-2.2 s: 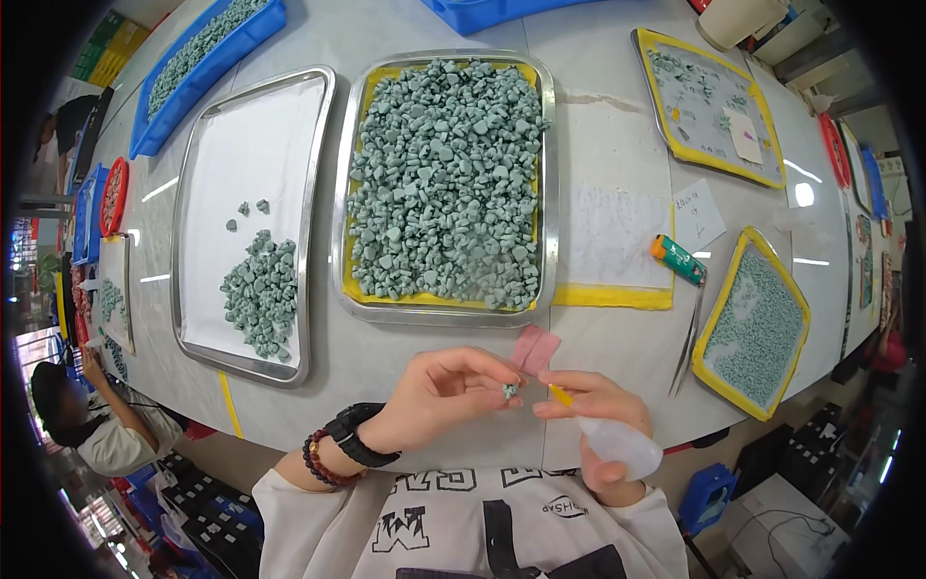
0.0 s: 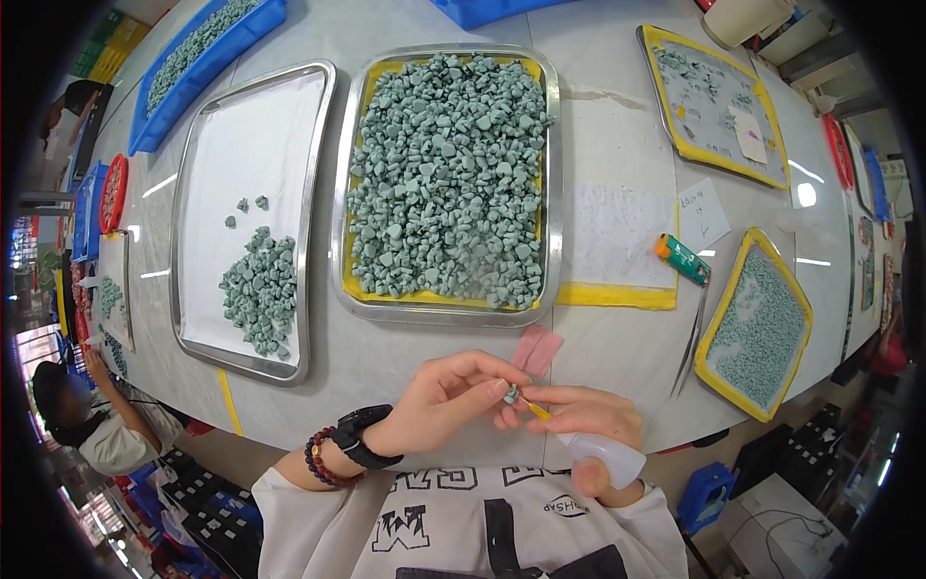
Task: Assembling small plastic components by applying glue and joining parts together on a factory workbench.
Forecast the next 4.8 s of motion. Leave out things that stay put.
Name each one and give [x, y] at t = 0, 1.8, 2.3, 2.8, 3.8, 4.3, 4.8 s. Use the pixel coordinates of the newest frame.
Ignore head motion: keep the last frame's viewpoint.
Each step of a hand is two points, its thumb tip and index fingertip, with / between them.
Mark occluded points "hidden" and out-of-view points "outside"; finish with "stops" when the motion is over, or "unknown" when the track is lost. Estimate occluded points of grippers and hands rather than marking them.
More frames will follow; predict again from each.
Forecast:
white glue bottle with yellow nozzle: [599, 456] [590, 363] stops
gray-green plastic component: [511, 394] hidden [512, 401] [514, 399] [518, 422] [520, 434] [521, 437]
right hand: [587, 479]/[556, 420] [731, 352]/[738, 349] [726, 350]/[732, 346] [730, 349]/[735, 347] [539, 435]/[537, 430] stops

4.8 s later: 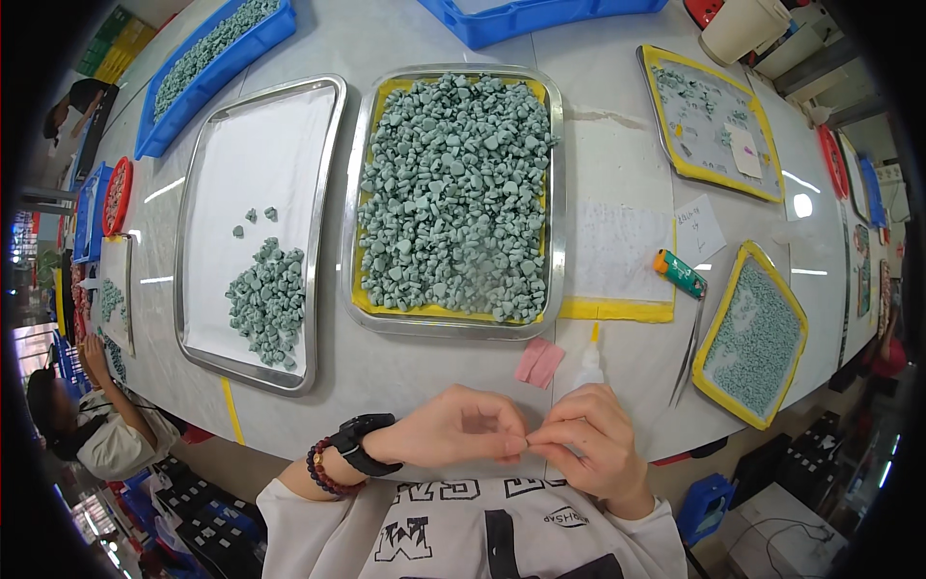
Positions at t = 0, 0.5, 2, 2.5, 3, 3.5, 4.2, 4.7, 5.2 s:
gray-green plastic component: [525, 446] [526, 449] [512, 403] [520, 416] [510, 398] [516, 413] [523, 431] [523, 444] [511, 425]
tiny gray-green plastic insert: hidden hidden [542, 428] [534, 430] [543, 424] [521, 417] hidden hidden hidden
left hand: [516, 445]/[519, 448] [515, 448]/[519, 453] [505, 416]/[533, 384] [515, 427]/[537, 403] [503, 408]/[526, 398] [506, 416]/[536, 397] [508, 438]/[542, 414] [508, 449]/[543, 423] [504, 433]/[533, 412]
right hand: [537, 444]/[540, 438] [537, 451]/[539, 440] [550, 429]/[559, 424] [542, 431]/[553, 425] [546, 426]/[559, 419] [532, 422]/[539, 417] [522, 438]/[540, 430] [518, 448]/[541, 439] [521, 436]/[535, 429]

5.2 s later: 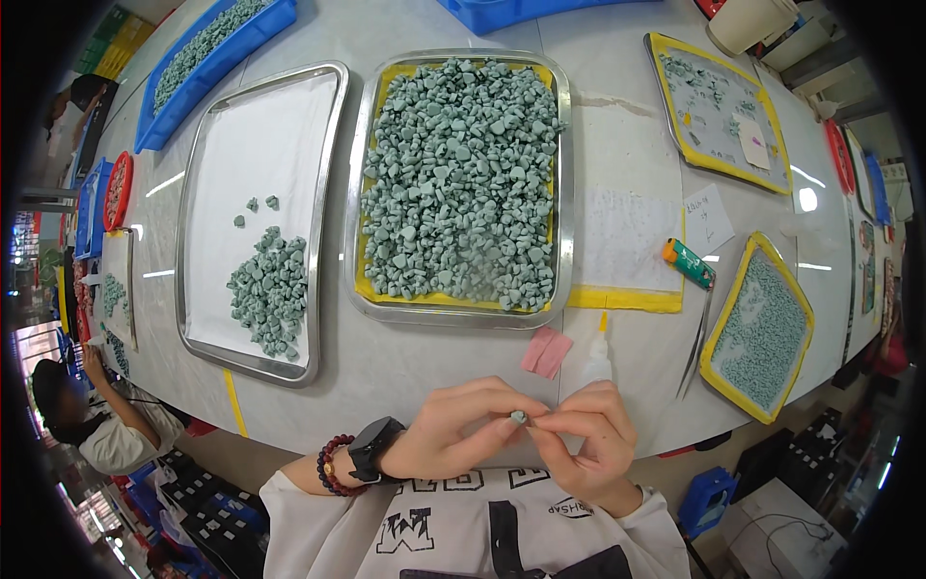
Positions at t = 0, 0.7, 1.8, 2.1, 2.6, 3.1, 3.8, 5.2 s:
white glue bottle with yellow nozzle: [599, 363] [599, 363] [599, 363] [599, 384] [676, 436] [629, 468] [617, 458] [610, 454]
left hand: [511, 425]/[540, 404] [509, 419]/[541, 400] [335, 340]/[342, 304] [368, 276]/[385, 241] [414, 305]/[431, 278] [508, 394]/[529, 379] stops
right hand: [528, 429]/[543, 421] [539, 422]/[546, 415] [608, 405]/[634, 370] [570, 406]/[597, 356] [627, 449]/[664, 388] [597, 506]/[585, 417] [612, 492]/[570, 421] [594, 472]/[567, 419]

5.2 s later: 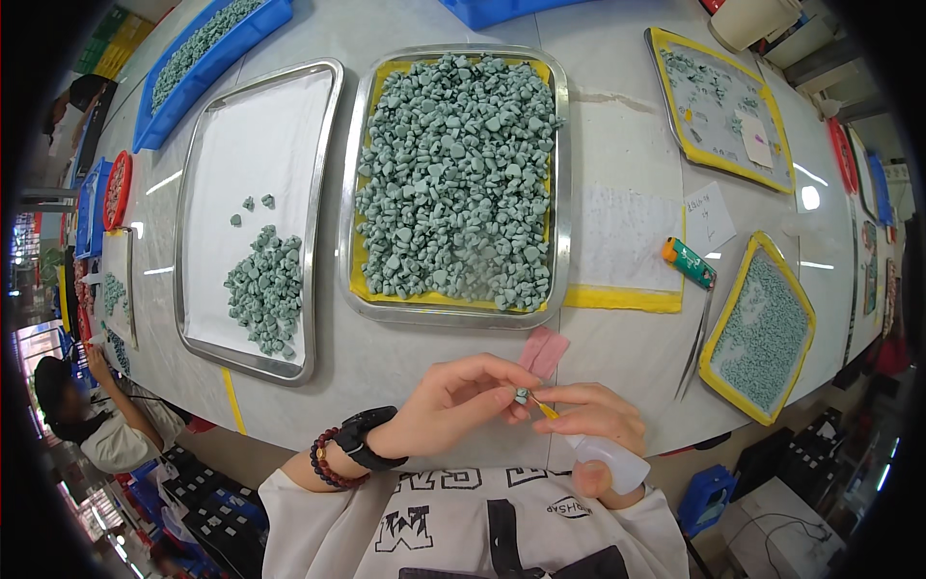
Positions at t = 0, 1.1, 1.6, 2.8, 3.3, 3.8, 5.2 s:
white glue bottle with yellow nozzle: [603, 459] [611, 467] [625, 373] [623, 364] stops
right hand: [586, 476]/[561, 421] [591, 492]/[563, 426] [617, 351]/[618, 334] [733, 357]/[737, 352] [729, 356]/[733, 350] [645, 421]/[655, 418] [534, 407]/[539, 398]

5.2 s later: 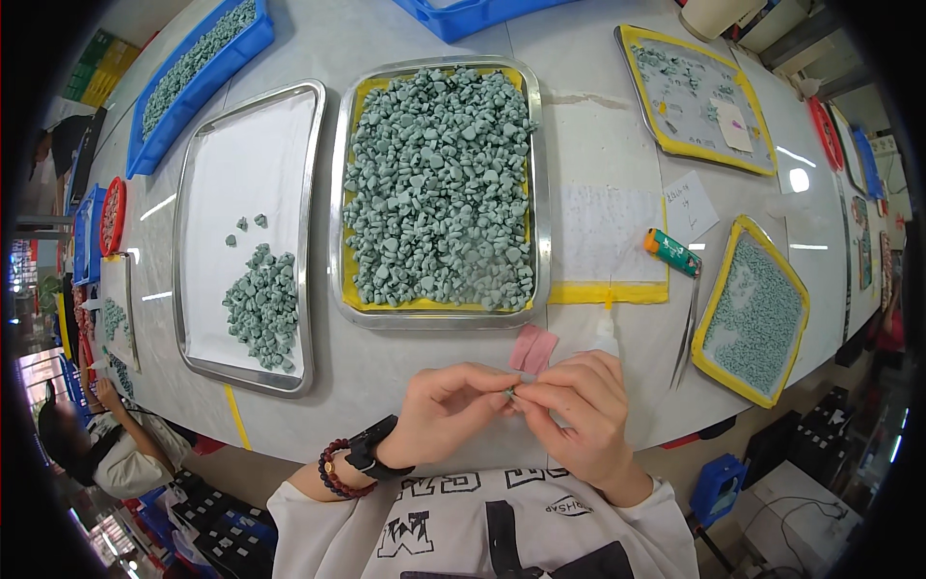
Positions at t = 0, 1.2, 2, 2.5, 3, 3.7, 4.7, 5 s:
white glue bottle with yellow nozzle: [605, 340] [645, 450] [578, 460] [584, 446] [585, 447] [590, 397] [589, 373] [589, 373]
gray-green plastic component: hidden [457, 371] [503, 387] [508, 391] [510, 394] [494, 389] [509, 401] [516, 408]
left hand: [498, 401]/[514, 383] [446, 373]/[436, 351] [498, 399]/[514, 376] [500, 404]/[512, 376] [502, 409]/[511, 380] [491, 405]/[500, 377] [499, 414]/[515, 392] [503, 422]/[519, 399]
right hand: [527, 403]/[531, 393] [565, 437]/[628, 400] [529, 469]/[542, 422] [581, 467]/[541, 412] [573, 464]/[538, 411] [566, 384]/[577, 363] [737, 336]/[739, 337] [731, 337]/[735, 334]

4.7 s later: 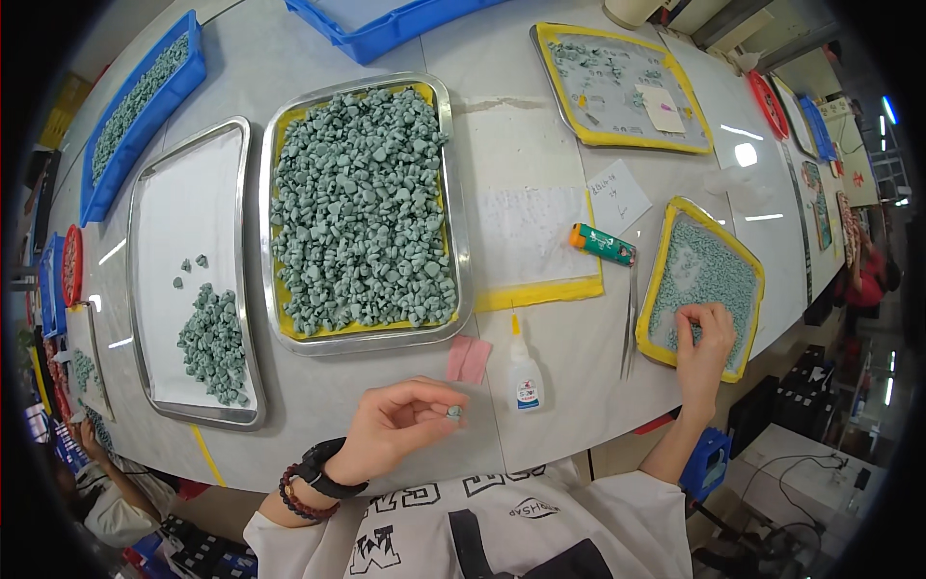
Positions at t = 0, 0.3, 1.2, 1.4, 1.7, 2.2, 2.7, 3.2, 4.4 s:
gray-green plastic component: [453, 413] [460, 418] [460, 416] [460, 414] [459, 413] [459, 413] [465, 415] [467, 433] [465, 417]
left hand: [446, 426]/[457, 403] [451, 433]/[462, 409] [452, 431]/[467, 404] [452, 431]/[466, 407] [452, 431]/[467, 401] [453, 429]/[466, 402] [454, 429]/[468, 405] [456, 444]/[477, 418] [455, 428]/[474, 403]
right hand: [687, 317]/[690, 317] [680, 319]/[684, 316] [686, 320]/[689, 316] [687, 320]/[690, 316] [684, 321]/[688, 316] [672, 324]/[676, 318] [667, 331]/[672, 325] [481, 424]/[471, 419] [483, 423]/[479, 417]

